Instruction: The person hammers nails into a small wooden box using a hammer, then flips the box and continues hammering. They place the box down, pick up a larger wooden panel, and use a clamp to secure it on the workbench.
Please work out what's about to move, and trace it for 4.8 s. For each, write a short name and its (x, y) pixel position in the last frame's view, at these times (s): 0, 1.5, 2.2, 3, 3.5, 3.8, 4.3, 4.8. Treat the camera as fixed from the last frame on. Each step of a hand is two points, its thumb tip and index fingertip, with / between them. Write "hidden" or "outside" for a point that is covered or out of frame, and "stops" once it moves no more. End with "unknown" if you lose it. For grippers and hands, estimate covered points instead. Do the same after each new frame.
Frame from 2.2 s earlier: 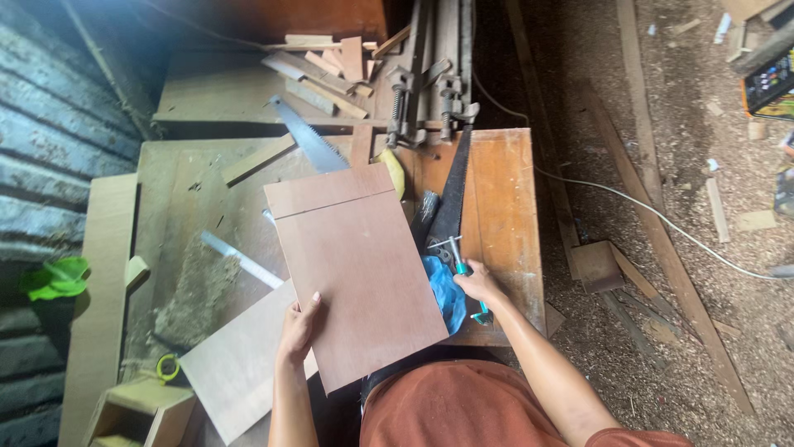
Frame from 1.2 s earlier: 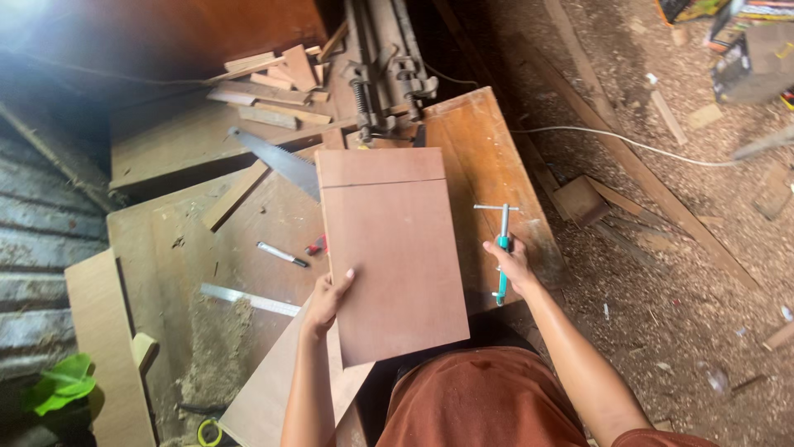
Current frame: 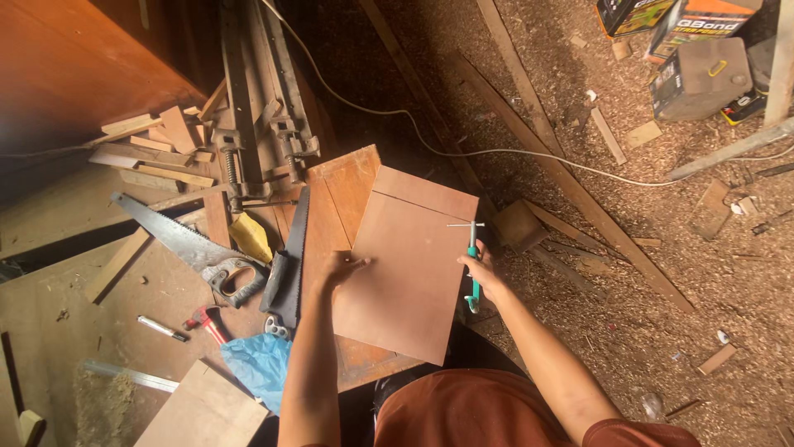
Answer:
reddish plywood panel with marked line: (404, 264) (404, 261) (404, 271) (405, 273) (409, 284) (410, 287) (426, 285) (424, 285)
teal C-clamp: (474, 267) (497, 251) (498, 276) (490, 256) (495, 262) (463, 249) (412, 282) (403, 294)
dark-bladed handsaw: (290, 271) (290, 271) (290, 271) (290, 271) (290, 271) (290, 271) (304, 280) (266, 282)
blue plastic bag: (258, 366) (258, 366) (258, 366) (258, 366) (258, 366) (258, 366) (260, 376) (235, 392)
left hand: (370, 260)/(357, 262) (417, 267)/(382, 237) (408, 267)/(388, 238) (411, 264)/(390, 240) (398, 275)/(376, 255) (331, 311)/(303, 299) (323, 332)/(283, 318) (294, 333)/(250, 326)
right hand: (456, 254)/(464, 244) (482, 245)/(492, 247) (485, 270)/(496, 273) (477, 251)/(486, 254) (479, 257)/(487, 256) (450, 244)/(462, 229) (398, 283)/(408, 265) (389, 296)/(393, 270)

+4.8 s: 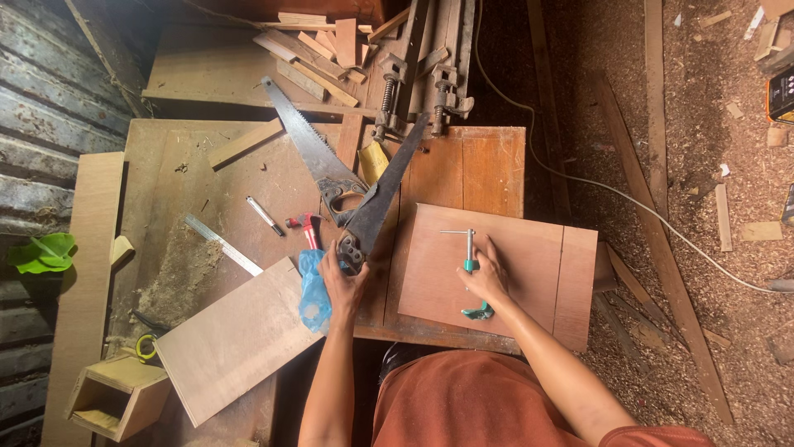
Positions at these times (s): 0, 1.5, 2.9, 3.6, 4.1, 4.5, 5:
reddish plywood panel with marked line: (496, 276) (481, 256) (482, 257) (487, 255) (492, 248) stops
teal C-clamp: (473, 274) (561, 243) (613, 180) (541, 179) (535, 169) (529, 172) (528, 184)
dark-bladed handsaw: (373, 207) (405, 212) stops
blue plastic bag: (315, 292) (373, 290) stops
left hand: (364, 264)/(331, 241) (499, 265)/(472, 228) (503, 257)/(471, 226) (526, 253)/(488, 247) (527, 247)/(492, 244) (524, 238)/(492, 245) (536, 202)/(502, 203)
right hand: (460, 271)/(471, 249) (546, 229)/(556, 243) (601, 176)/(603, 171) (536, 185)/(535, 179) (532, 185)/(530, 181) (530, 187)/(525, 183) (531, 195)/(521, 195)

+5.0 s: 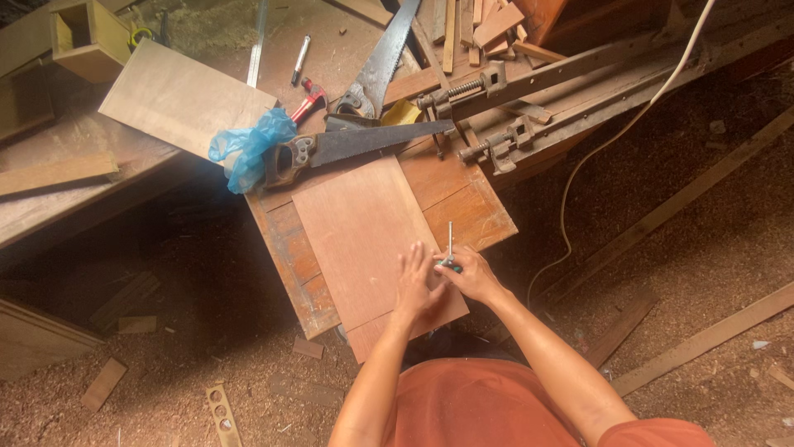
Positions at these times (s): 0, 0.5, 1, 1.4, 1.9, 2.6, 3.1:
teal C-clamp: (449, 261) (445, 258) (443, 251) (445, 256) (444, 258) (436, 256) (433, 252)
left hand: (444, 278)/(428, 246) (385, 286)/(350, 270) (387, 285)/(353, 273) (388, 284)/(353, 271) (390, 283)/(354, 271) (437, 262)/(436, 251) (439, 260)/(438, 249)

